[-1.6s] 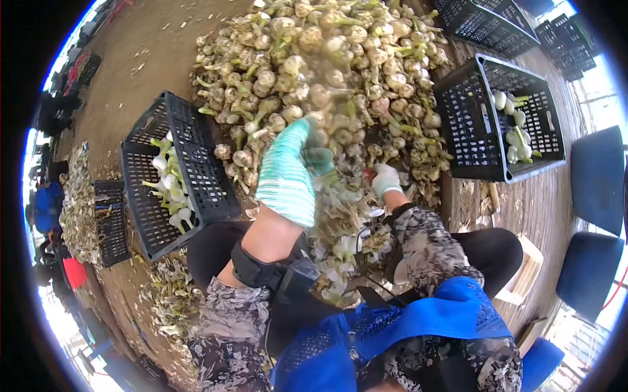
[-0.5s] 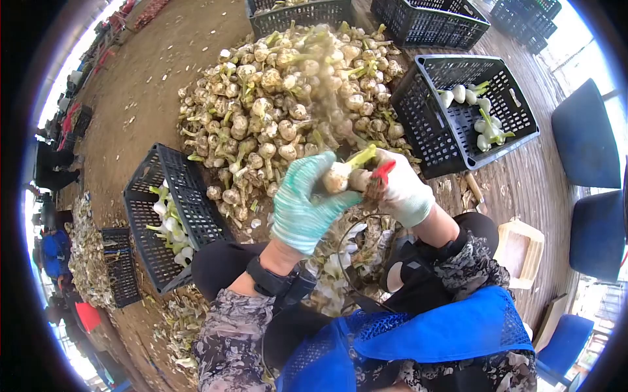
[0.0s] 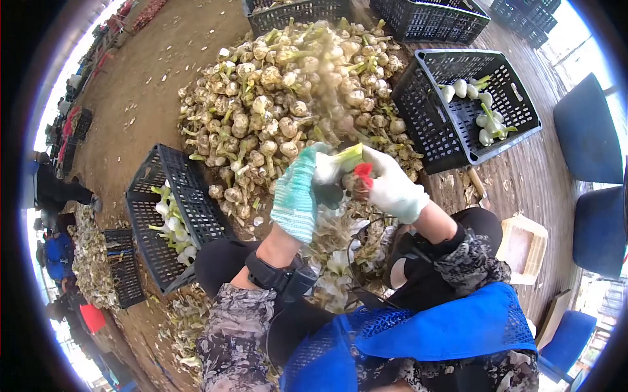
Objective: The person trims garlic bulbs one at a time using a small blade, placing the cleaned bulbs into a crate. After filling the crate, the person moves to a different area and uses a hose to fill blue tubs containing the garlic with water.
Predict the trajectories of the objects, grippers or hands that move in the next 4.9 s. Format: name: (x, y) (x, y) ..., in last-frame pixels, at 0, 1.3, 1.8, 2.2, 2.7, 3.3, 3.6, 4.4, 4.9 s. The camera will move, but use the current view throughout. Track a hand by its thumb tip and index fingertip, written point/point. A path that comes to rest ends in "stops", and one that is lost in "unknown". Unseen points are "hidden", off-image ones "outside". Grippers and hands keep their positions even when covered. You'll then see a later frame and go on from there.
small blade with red handle: (362, 174) (415, 113) (373, 169) (387, 162) (348, 216) (355, 191) (342, 169) (360, 240) (412, 163)
small garlic bulb with green stem: (327, 168) (321, 193) (331, 190) (329, 192) (324, 180) (199, 193) hidden hidden hidden
left hand: (306, 153)/(325, 149) (320, 201)/(330, 176) (339, 210)/(331, 169) (342, 210)/(330, 169) (330, 185)/(327, 155) (189, 175)/(188, 163) (193, 185)/(179, 173) (343, 195)/(345, 189) (368, 194)/(355, 143)
right hand: (349, 175)/(340, 161) (399, 121)/(379, 121) (342, 173)/(338, 171) (348, 178)/(348, 178) (345, 200)/(342, 191) (369, 190)/(363, 184) (349, 171)/(353, 161) (376, 233)/(353, 201) (386, 166)/(376, 157)

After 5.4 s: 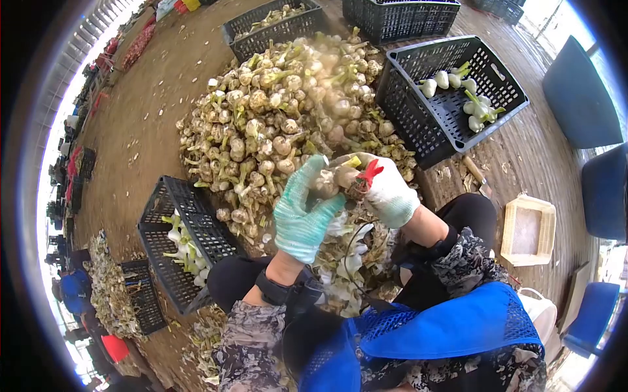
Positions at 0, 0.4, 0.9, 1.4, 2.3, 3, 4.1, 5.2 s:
small blade with red handle: (368, 175) (342, 196) (391, 157) (356, 204) (333, 235) (340, 199) (352, 173) (308, 212)
small garlic bulb with thin pale stem: (327, 182) (317, 185) (330, 190) (316, 195) (313, 204) (301, 211) (297, 202) (293, 198)
left hand: (341, 200)/(319, 161) (302, 174)/(315, 167) (315, 191)/(325, 169) (330, 208)/(314, 169) (306, 184)/(313, 172) (290, 192)/(295, 184) (275, 175)/(301, 180) (271, 174)/(295, 181)
right hand: (350, 178)/(340, 174) (344, 190)/(335, 174) (366, 177)/(358, 172) (366, 202)/(351, 191) (328, 215)/(324, 208) (315, 213)/(319, 217) (328, 200)/(323, 183) (304, 215)/(304, 206)

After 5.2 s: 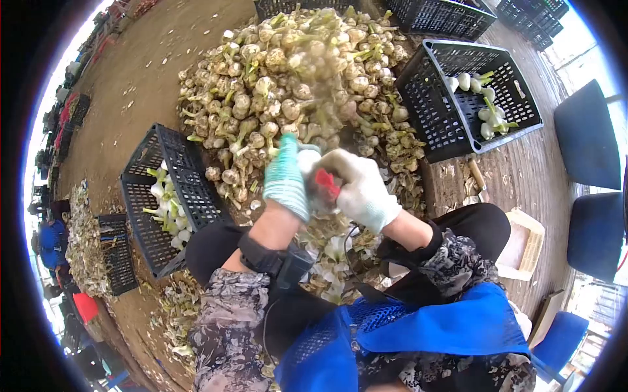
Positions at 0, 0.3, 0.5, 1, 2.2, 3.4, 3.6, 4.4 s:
small blade with red handle: (325, 180) (354, 162) (349, 122) (355, 121) (400, 161) (387, 177) (426, 138) (404, 138)
small garlic bulb with thin pale stem: (308, 162) (135, 160) hidden hidden hidden hidden hidden hidden
large garlic bulb with thick green stem: hidden hidden hidden hidden (331, 160) (335, 151) (349, 179) (331, 162)
left hand: (285, 132)/(311, 144) (125, 182)/(154, 161) (170, 154)/(195, 151) (242, 138)/(253, 134) (351, 187)/(313, 138) (351, 163)/(333, 130) (325, 158)/(352, 154) (348, 187)/(322, 140)
right hand: (320, 183)/(322, 172) (368, 173)/(365, 171) (357, 125)/(361, 110) (364, 125)/(368, 116) (359, 173)/(352, 153) (361, 166)/(360, 143) (393, 160)/(378, 145) (362, 170)/(362, 145)

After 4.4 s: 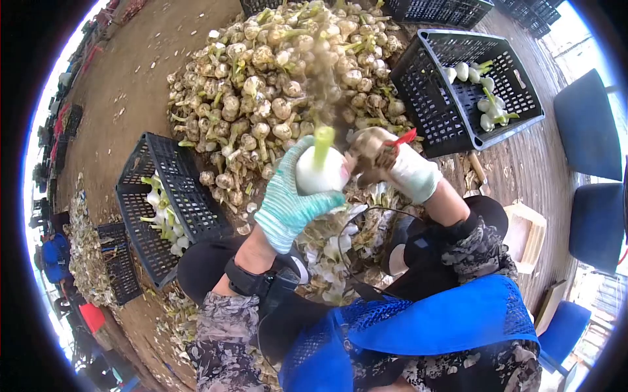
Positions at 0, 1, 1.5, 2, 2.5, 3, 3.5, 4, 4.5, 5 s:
small blade with red handle: (400, 141) (367, 184) (343, 212) (381, 152) (369, 169) (380, 154) (404, 144) (342, 188) (367, 70) (295, 120)
large garlic bulb with thick green stem: (322, 171) (319, 171) (302, 176) (312, 176) (313, 185) (310, 192) (310, 174) (274, 174) (490, 56) (482, 88)
left hand: (341, 197)/(312, 147) (346, 193)/(321, 143) (299, 144)/(305, 147) (308, 151)/(313, 143) (314, 155)/(321, 152) (309, 160)/(322, 151) (301, 151)/(317, 136) (237, 147)/(263, 146) (216, 159)/(221, 146) (236, 142)/(244, 141)
right hand: (356, 178)/(354, 150) (356, 168)/(358, 162) (328, 197)/(329, 185) (329, 175)/(330, 152) (337, 176)/(338, 178) (350, 170)/(342, 160) (344, 188)/(341, 164) (328, 201)/(320, 173) (343, 69)/(325, 55) (296, 118)/(290, 114)

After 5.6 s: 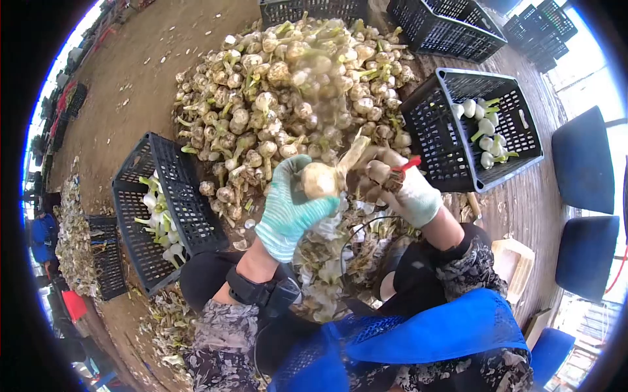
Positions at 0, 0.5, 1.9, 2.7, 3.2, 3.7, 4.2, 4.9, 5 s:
small blade with red handle: (406, 166) (406, 201) (399, 170) (433, 165) (413, 164) (377, 213) (393, 207) (414, 188) (428, 187)
large garlic bulb with yellowish stem: (321, 181) (350, 192) (350, 194) (347, 185) (352, 199) (332, 201) (337, 194) (338, 215) (333, 213)
left hand: (335, 203)/(310, 161) (382, 226)/(358, 179) (381, 215)/(361, 169) (365, 200)/(360, 166) (370, 222)/(371, 183) (350, 222)/(338, 169) (356, 217)/(343, 177) (355, 214)/(356, 189) (355, 204)/(359, 186)
right hand: (369, 178)/(361, 165) (382, 184)/(377, 178) (377, 194)/(366, 176) (404, 194)/(393, 189) (398, 164)/(389, 172) (375, 222)/(366, 197) (376, 201)/(373, 183) (401, 204)/(378, 199) (414, 193)/(389, 189)

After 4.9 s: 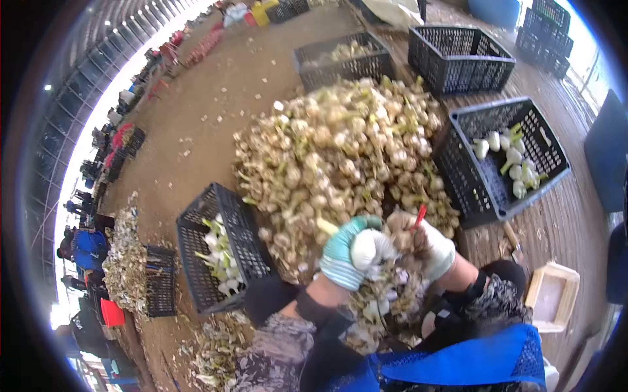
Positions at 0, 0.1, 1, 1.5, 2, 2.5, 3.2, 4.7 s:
small blade with red handle: (419, 218) (425, 213) (399, 240) (401, 220) (379, 254) (400, 228) (409, 196) (423, 228)
large garlic bulb with yellowish stem: (369, 249) (364, 247) (364, 245) (359, 250) (354, 247) (378, 221) (513, 155) (513, 155)
unpeeled brownish garlic bulb: hidden hidden hidden hidden hidden hidden (379, 214) (372, 242)
left hand: (376, 242)/(377, 224) (374, 234)/(378, 221) (358, 224)/(363, 213) (351, 229)/(357, 216) (349, 219)/(362, 220) (385, 232)/(365, 209) (343, 223)/(348, 222) (390, 262)/(361, 221)
right hand: (406, 230)/(393, 230) (410, 218)/(397, 220) (374, 238)/(380, 230) (389, 232)/(386, 233) (377, 247)/(373, 235) (379, 238)/(382, 223) (411, 201)/(406, 198) (391, 239)/(385, 226)

